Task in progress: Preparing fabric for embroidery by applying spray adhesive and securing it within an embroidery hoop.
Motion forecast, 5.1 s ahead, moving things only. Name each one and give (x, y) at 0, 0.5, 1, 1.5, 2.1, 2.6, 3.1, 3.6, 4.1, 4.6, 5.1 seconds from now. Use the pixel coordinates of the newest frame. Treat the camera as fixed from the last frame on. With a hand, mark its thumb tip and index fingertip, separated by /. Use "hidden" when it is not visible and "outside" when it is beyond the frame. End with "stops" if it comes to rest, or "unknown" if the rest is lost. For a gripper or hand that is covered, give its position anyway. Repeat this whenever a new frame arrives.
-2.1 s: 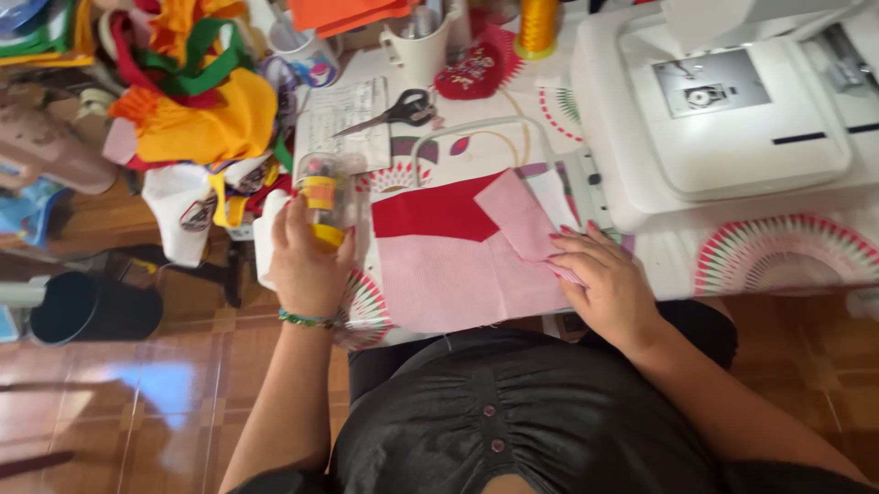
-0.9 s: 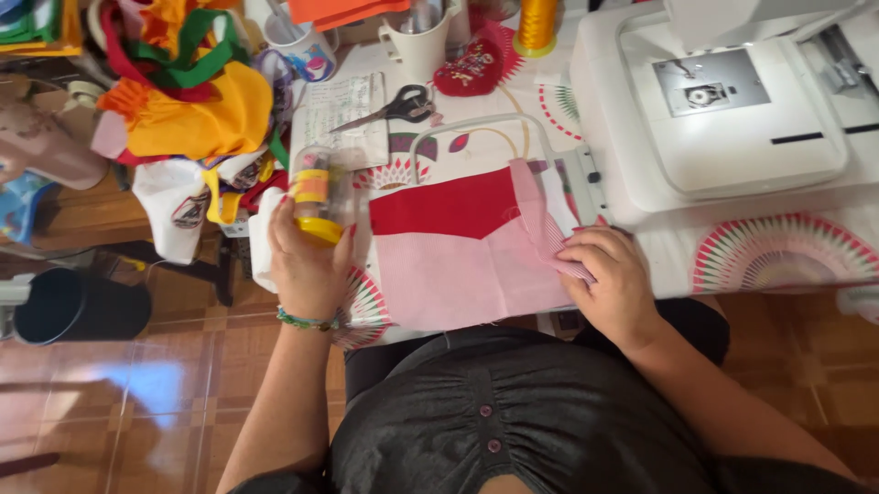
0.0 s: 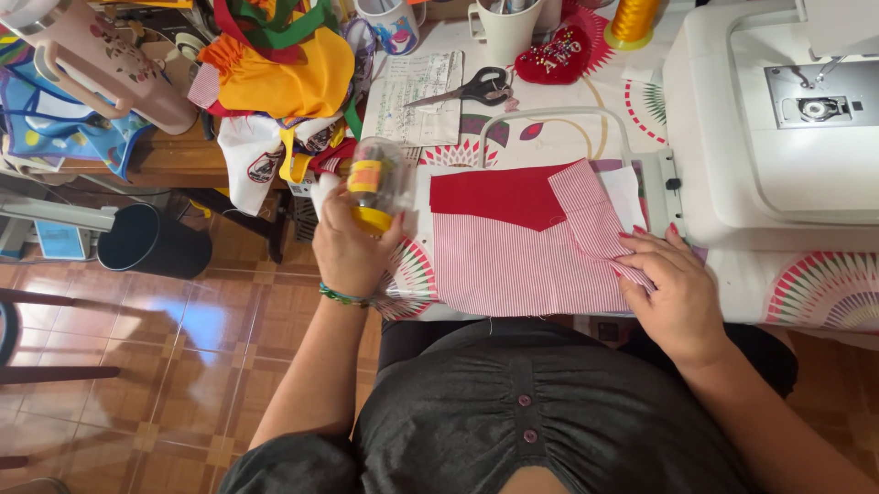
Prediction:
clear plastic jar with yellow lid: (374, 184) (402, 178) stops
red and pink striped fabric piece: (529, 240) (531, 241) (534, 241) (547, 243) (541, 244) (548, 235) (540, 239) (546, 239) (541, 238) stops
left hand: (402, 214)/(350, 195) (436, 220)/(366, 177) (436, 222)/(361, 165) (542, 261)/(528, 199) (537, 268)/(530, 206) (533, 276)/(534, 209) (532, 275)/(536, 210) (529, 279)/(539, 215) (529, 277)/(535, 214) (527, 283)/(532, 210) (545, 304)/(559, 282)
right hand: (625, 275)/(622, 261) (624, 275)/(621, 261) (620, 272)/(622, 262) (622, 276)/(624, 263) (630, 273)/(635, 264) (652, 264)/(668, 226) (576, 268)/(566, 244) (627, 270)/(628, 210) (617, 196)/(613, 173) (621, 219)/(619, 193) (633, 210)/(625, 194)

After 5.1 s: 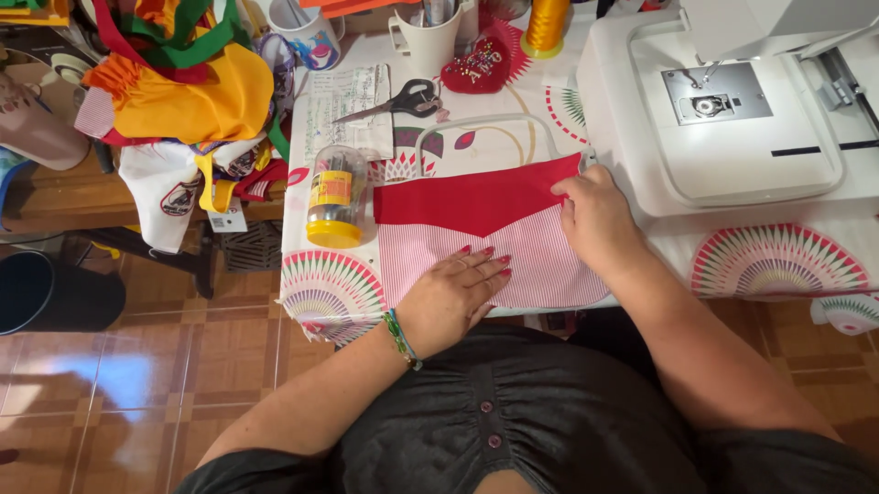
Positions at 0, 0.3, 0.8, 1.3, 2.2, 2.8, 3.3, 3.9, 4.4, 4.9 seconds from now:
left hand: (500, 304)/(510, 281) (500, 316)/(509, 283) (473, 248)/(448, 199) (428, 176)/(426, 173) (471, 230)/(433, 182) (473, 238)/(428, 188) (472, 239)/(425, 188) (474, 243)/(431, 189) (482, 243)/(441, 190) (474, 247)/(423, 191)
right hand: (568, 204)/(559, 190) (570, 203)/(561, 186) (569, 205)/(564, 186) (568, 205)/(562, 177) (531, 236)/(554, 190) (524, 233)/(552, 186) (526, 235)/(552, 184) (532, 236)/(554, 181) (513, 252)/(536, 194) (515, 251)/(539, 194)

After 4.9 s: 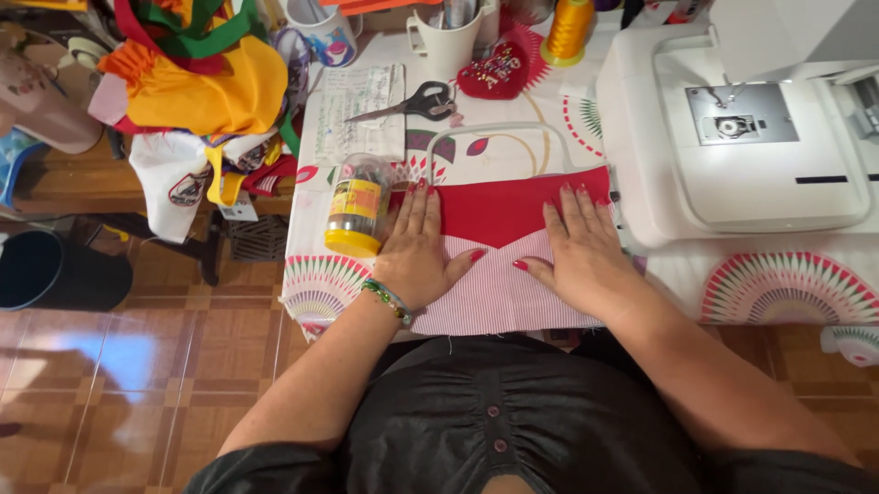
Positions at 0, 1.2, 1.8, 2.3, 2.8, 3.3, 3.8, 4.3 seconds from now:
grey inner embroidery hoop: (757, 136) (729, 231) (502, 209) stops
left hand: (480, 257)/(431, 197) (474, 256)/(434, 196) (475, 258)/(439, 199) (476, 258)/(436, 198) (470, 250)/(436, 197) (431, 220)/(427, 192) (437, 219)/(426, 189) (442, 225)/(428, 186)
right hand: (521, 264)/(549, 206) (697, 349)/(680, 323) (502, 310)/(465, 293) (538, 226)/(531, 201) (561, 222)/(557, 187) stops

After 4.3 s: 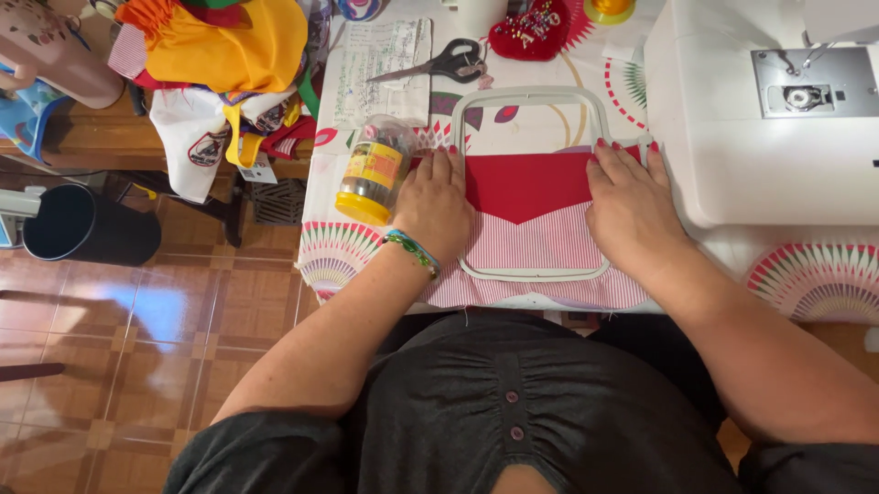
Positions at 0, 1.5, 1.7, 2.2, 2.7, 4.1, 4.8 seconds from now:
left hand: (465, 199)/(452, 157) (511, 311)/(521, 264) (497, 302)/(519, 273) (485, 307)/(504, 281) (506, 246)/(475, 179) (507, 267)/(469, 182) (504, 252)/(467, 195)
right hand: (592, 199)/(592, 161) (579, 295)/(573, 272) (579, 310)/(573, 277) (579, 318)/(574, 286) (599, 195)/(598, 152) (600, 167)/(605, 145) (568, 108)/(551, 112)

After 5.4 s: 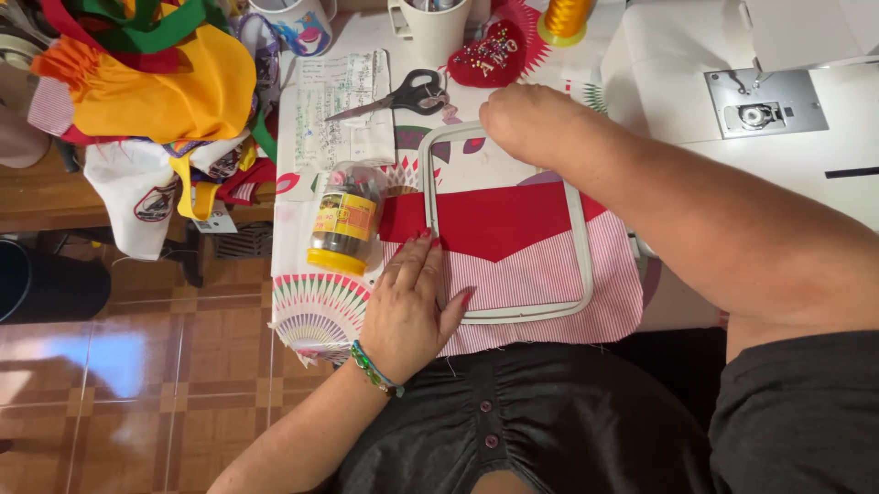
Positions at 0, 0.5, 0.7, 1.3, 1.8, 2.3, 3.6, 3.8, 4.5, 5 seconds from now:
grey inner embroidery hoop: (504, 221) (510, 214) (521, 202) (573, 278) (610, 415) outside outside stops
left hand: (471, 294)/(442, 247) (446, 283)/(433, 239) (437, 285)/(432, 242) (435, 289)/(433, 238) (437, 289)/(433, 236) (437, 290)/(434, 238) (440, 294)/(441, 250) (442, 292)/(441, 248) (455, 293)/(448, 250) (455, 294)/(442, 245)
right hand: (522, 123)/(507, 130) (525, 111)/(509, 109) (541, 103)/(529, 96) (595, 177)/(565, 151) (580, 286)/(547, 277) (588, 414)/(570, 414) (613, 179)/(607, 179) (635, 186)/(607, 183) (633, 178)/(609, 176) (628, 180)/(607, 174)

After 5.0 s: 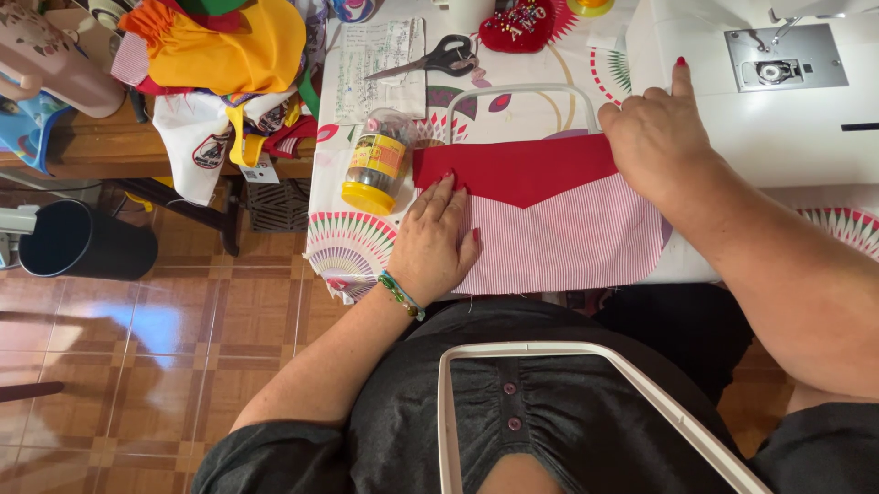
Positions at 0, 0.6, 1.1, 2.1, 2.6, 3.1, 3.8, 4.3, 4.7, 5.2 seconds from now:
grey inner embroidery hoop: (570, 432) (552, 419) (549, 156) (522, 176) (524, 180) (523, 181) (523, 187) stops
left hand: (474, 234)/(465, 189) (476, 236)/(466, 190) (477, 237)/(464, 191) (474, 240)/(461, 190) (444, 206)/(446, 167) (461, 160)/(451, 110) (484, 164)/(460, 117) (510, 194)/(475, 142) (518, 251)/(470, 172) (523, 249)/(470, 160)
right hand: (646, 137)/(626, 134) outside/(821, 425) (608, 286)/(585, 244) (589, 185)/(583, 156) (590, 186)/(584, 157) (591, 185)/(586, 156) (590, 191)/(587, 156) (593, 188)/(587, 156) (577, 210)/(577, 165) (583, 244)/(593, 196)

